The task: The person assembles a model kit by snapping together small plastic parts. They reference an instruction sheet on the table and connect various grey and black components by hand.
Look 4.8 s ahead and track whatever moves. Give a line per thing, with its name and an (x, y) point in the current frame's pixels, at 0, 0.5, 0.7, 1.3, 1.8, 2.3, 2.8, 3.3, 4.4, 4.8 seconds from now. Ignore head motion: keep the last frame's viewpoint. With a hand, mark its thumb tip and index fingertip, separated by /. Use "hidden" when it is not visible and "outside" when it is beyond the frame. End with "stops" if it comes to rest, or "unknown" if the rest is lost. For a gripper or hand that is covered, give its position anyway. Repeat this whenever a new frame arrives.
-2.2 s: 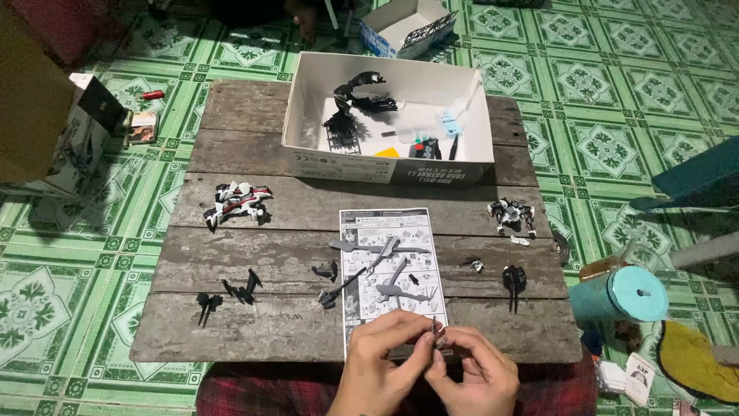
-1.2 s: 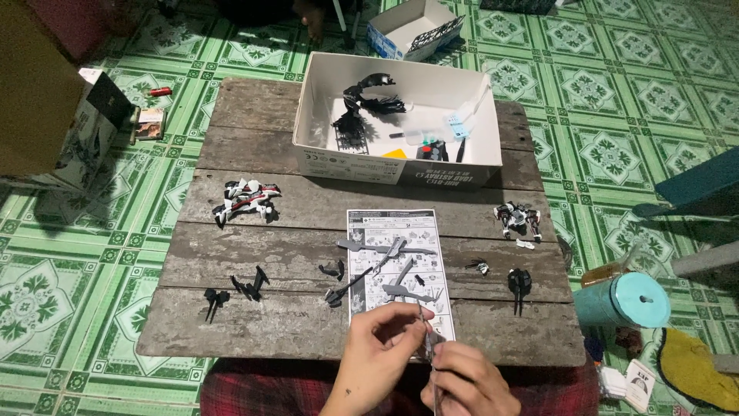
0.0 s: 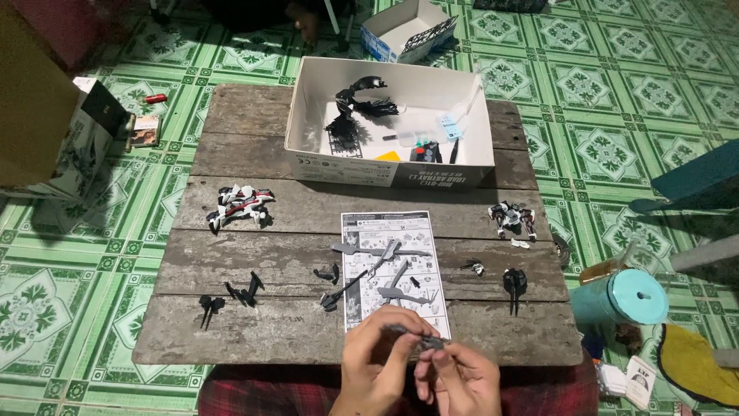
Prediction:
slim grey plastic strip: (423, 340) (419, 333) (427, 339) (407, 300) (433, 309) (454, 340) (448, 334) (452, 344) (452, 340) (439, 333)
left hand: (411, 329)/(420, 331) (422, 329)/(414, 324) (426, 332)/(414, 325) (395, 304)/(391, 306) (420, 324)/(422, 316) (444, 346)/(457, 328) (437, 335)/(445, 324) (438, 341)/(450, 332) (445, 341)/(453, 330) (434, 330)/(437, 316)
right hand: (438, 353)/(422, 360) (436, 348)/(422, 351) (440, 352)/(433, 364) (440, 315)/(431, 294) (433, 323)/(435, 313) (455, 346)/(463, 341) (455, 339)/(448, 334) (466, 349)/(461, 344) (460, 345)/(454, 357) (469, 341)/(453, 349)

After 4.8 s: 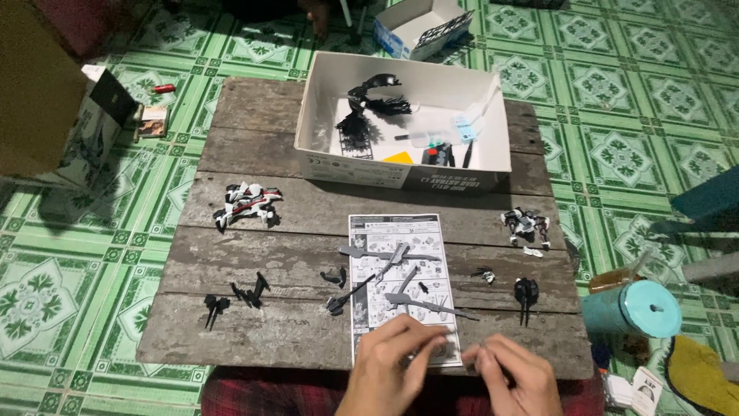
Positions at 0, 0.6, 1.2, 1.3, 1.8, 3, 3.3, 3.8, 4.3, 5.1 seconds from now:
slim grey plastic strip: (448, 343) (422, 324) (431, 305) (434, 307) (443, 313) (463, 320) stops
long grey blade part: (383, 254) (383, 254) (383, 252) (382, 252) (378, 252) (416, 319) (418, 317) (433, 321) (437, 332) (445, 329)
left hand: (443, 340)/(446, 325) (384, 307)/(381, 279) (353, 273)/(356, 247) (358, 262)/(359, 248) (362, 258)/(357, 250) (415, 318)/(422, 317) (419, 321)/(423, 317) (430, 337)/(438, 326) (433, 346)/(442, 331) (439, 330)/(448, 327)
right hand: (478, 351)/(460, 358) (451, 327)/(436, 292) (444, 306)/(444, 280) (445, 307)/(443, 282) (443, 308)/(441, 285) (465, 329)/(459, 321) (460, 328)/(454, 319) (452, 325)/(447, 313) (444, 332)/(443, 318) (454, 331)/(457, 326)

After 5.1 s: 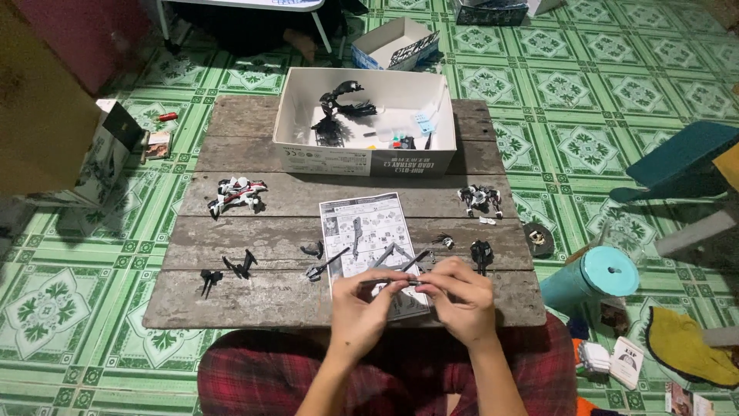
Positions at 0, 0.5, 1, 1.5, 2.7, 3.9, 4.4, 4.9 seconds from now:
long grey blade part: (406, 281) (401, 282) (418, 262) (401, 268) (405, 283) (407, 282) (422, 305) (440, 333)
left hand: (401, 282)/(408, 278) (396, 280)/(400, 279) (363, 255)/(351, 241) (392, 274)/(396, 258) (395, 288)/(400, 275) (392, 286)/(397, 277) (400, 307)/(398, 306) (411, 341)/(411, 336)
right hand: (416, 284)/(417, 277) (410, 288)/(411, 284) (429, 272)/(421, 261) (415, 276)/(412, 267) (407, 285)/(413, 279) (414, 287)/(427, 274) (432, 310)/(449, 298) (466, 335)/(479, 330)

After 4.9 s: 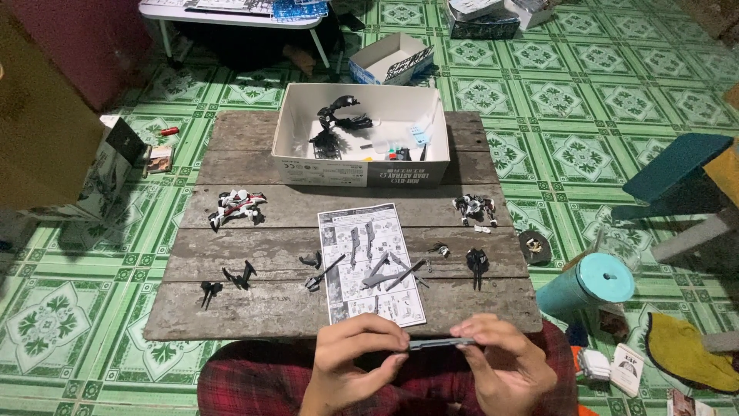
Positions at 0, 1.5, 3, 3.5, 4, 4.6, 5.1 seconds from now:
long grey blade part: (434, 343) (420, 402) (423, 400) (430, 396) (425, 396) (433, 385) (438, 381)
left hand: (406, 351)/(406, 347) (395, 401)/(425, 393) (419, 398)/(422, 385) (422, 383)/(418, 367) (424, 397)/(414, 371) (428, 372)/(436, 348) (428, 409)/(444, 349)
right hand: (460, 344)/(473, 339) outside (409, 412)/(419, 389) (409, 395)/(414, 363) (427, 409)/(427, 391) (421, 399)/(438, 383) outside/(458, 371)

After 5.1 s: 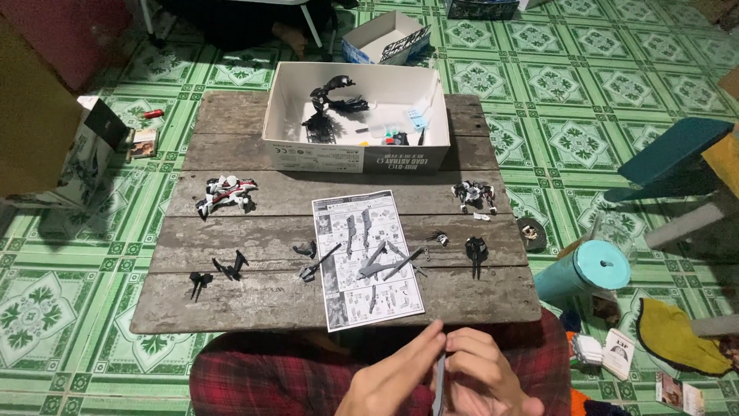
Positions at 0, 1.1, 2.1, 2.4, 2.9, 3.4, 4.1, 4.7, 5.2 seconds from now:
long grey blade part: (440, 376) (429, 369) (412, 350) (419, 354) (413, 345) (419, 340) (414, 311) (405, 333) (408, 348)
left hand: (431, 406)/(446, 342) (438, 373)/(439, 366) (419, 355)/(421, 345) (424, 361)/(435, 343) (418, 353)/(421, 346) (415, 347)/(414, 338) (409, 318)/(416, 313) (403, 317)/(409, 310) (412, 327)/(413, 312)
right hand: outside/(459, 364) (438, 376)/(507, 355) (424, 356)/(446, 311) (426, 363)/(432, 309) (417, 363)/(406, 318) (420, 356)/(405, 319) (419, 323)/(409, 294) (418, 349)/(422, 319) (409, 366)/(408, 348)

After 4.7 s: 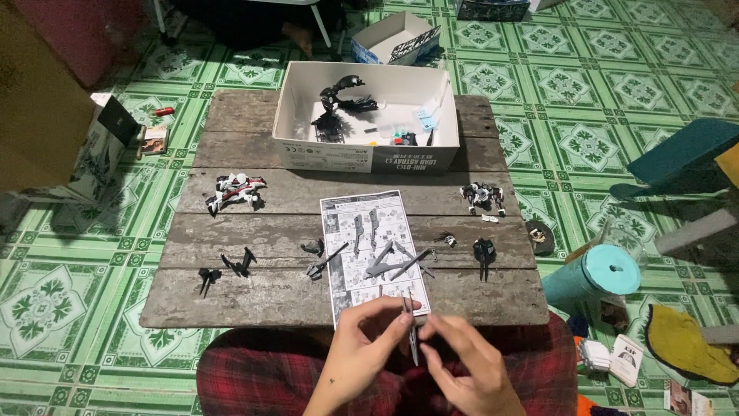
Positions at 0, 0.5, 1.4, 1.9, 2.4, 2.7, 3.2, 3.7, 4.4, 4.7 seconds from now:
long grey blade part: (412, 333) (415, 348) (435, 392) (435, 400) (438, 399) (437, 399) (441, 399) (447, 379) (445, 326) (444, 322)
left hand: (411, 317)/(416, 310) (419, 327)/(420, 312) (430, 378)/(439, 366) (419, 393)/(438, 379) (423, 391)/(441, 380) (416, 389)/(442, 378) (424, 386)/(440, 376) (439, 376)/(443, 359) (434, 333)/(441, 325) (432, 332)/(441, 321)
right hand: (425, 349)/(430, 319) (416, 366)/(415, 348) (435, 402)/(439, 354) (431, 396)/(451, 400) (435, 404)/(465, 408) (432, 410)/(462, 402) (430, 401)/(454, 380) (440, 376)/(451, 333) (440, 333)/(436, 301) (444, 328)/(441, 296)

